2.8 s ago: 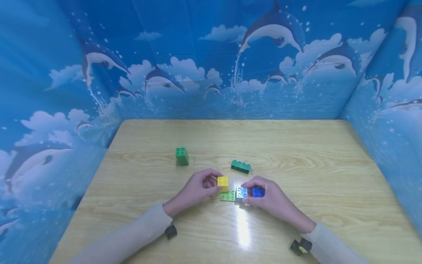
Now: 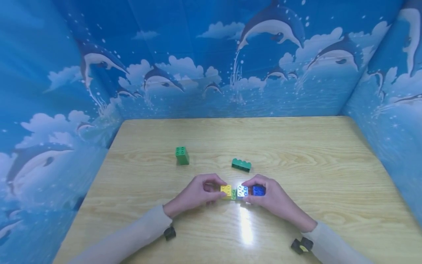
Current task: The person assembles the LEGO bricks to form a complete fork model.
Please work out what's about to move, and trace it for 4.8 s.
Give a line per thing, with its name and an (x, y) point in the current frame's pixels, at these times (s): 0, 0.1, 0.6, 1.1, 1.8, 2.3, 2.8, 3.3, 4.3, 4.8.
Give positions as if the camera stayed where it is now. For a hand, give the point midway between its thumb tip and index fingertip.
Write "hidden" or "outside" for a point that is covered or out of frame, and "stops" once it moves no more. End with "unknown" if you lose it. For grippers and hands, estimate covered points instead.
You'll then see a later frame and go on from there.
flat dark green LEGO plate: (241, 165) (241, 165) (241, 165) (241, 165) (242, 164) (240, 168) (234, 169) (233, 164) stops
left hand: (226, 191) (226, 191) (225, 186) (228, 161) (237, 160) (236, 161) (231, 159) (228, 160) (227, 167) (227, 168)

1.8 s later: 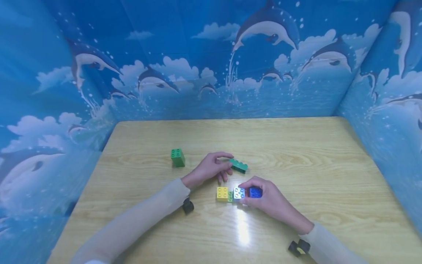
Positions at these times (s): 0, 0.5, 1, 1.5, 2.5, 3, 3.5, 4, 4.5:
flat dark green LEGO plate: (238, 166) (236, 170) (231, 170) (229, 166) (229, 168) stops
left hand: (233, 162) (232, 163) (227, 161) (224, 161) (223, 169) (223, 170) (217, 173) (220, 194) (220, 196)
right hand: (239, 195) (239, 195) (238, 195) (238, 195) (238, 194) (238, 194) (238, 194) (246, 196) (256, 198)

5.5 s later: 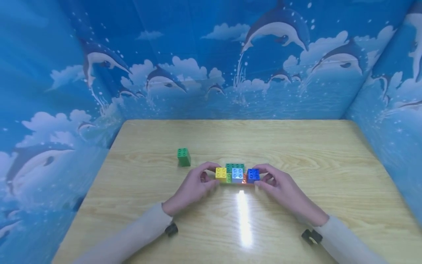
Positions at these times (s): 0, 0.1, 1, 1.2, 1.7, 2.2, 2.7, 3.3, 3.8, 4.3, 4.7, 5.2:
yellow LEGO brick: (221, 174) (221, 169) (221, 162) (221, 162) (220, 161) (220, 161) (220, 162) (220, 162) (220, 161) (221, 161) stops
LEGO assembly of blue bricks on lime and orange plates: (237, 175) (237, 171) (237, 164) stops
left hand: (219, 175) (219, 170) (219, 164) (220, 163) (230, 160) (233, 161) (233, 163) (232, 163) (231, 162) (219, 163) (209, 170) (184, 173)
right hand: (255, 177) (254, 172) (251, 163) (250, 163) (241, 160) (238, 160) (238, 163) (238, 162) (237, 163) (238, 162) stops

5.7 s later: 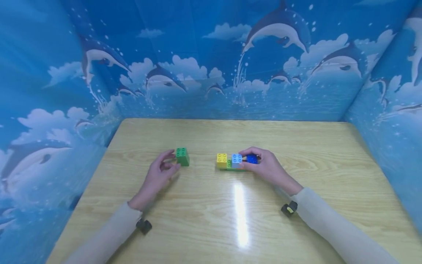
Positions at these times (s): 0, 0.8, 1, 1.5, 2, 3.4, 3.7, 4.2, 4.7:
tall green LEGO block: (183, 157) (184, 157) (186, 158) (192, 165) (204, 172) (240, 186) stops
left hand: (176, 158) (181, 158) (183, 159) (189, 165) (202, 173) (237, 185) (237, 185) (222, 177) (215, 158)
right hand: (239, 160) (238, 158) (239, 158) (239, 158) (239, 158) (239, 158) (239, 158) (241, 154) (253, 155)

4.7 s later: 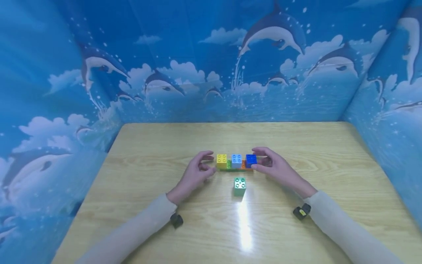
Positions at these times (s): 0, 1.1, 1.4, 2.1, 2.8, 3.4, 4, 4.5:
yellow LEGO brick: (222, 161) (223, 158) (224, 158) (224, 164) (223, 169) (222, 173) stops
LEGO assembly of blue bricks on lime and orange plates: (237, 161) (238, 159) (240, 158) (242, 166) (241, 170) (241, 173) (241, 175) (241, 177)
flat dark green LEGO plate: (235, 170) (237, 170) (239, 171) (241, 179) (240, 183) (240, 186) stops
left hand: (214, 161) (219, 159) (221, 158) (220, 165) (219, 170) (218, 174) stops
right hand: (252, 157) (254, 159) (258, 158) (262, 165) (261, 169) (261, 172) (262, 178) (262, 178)

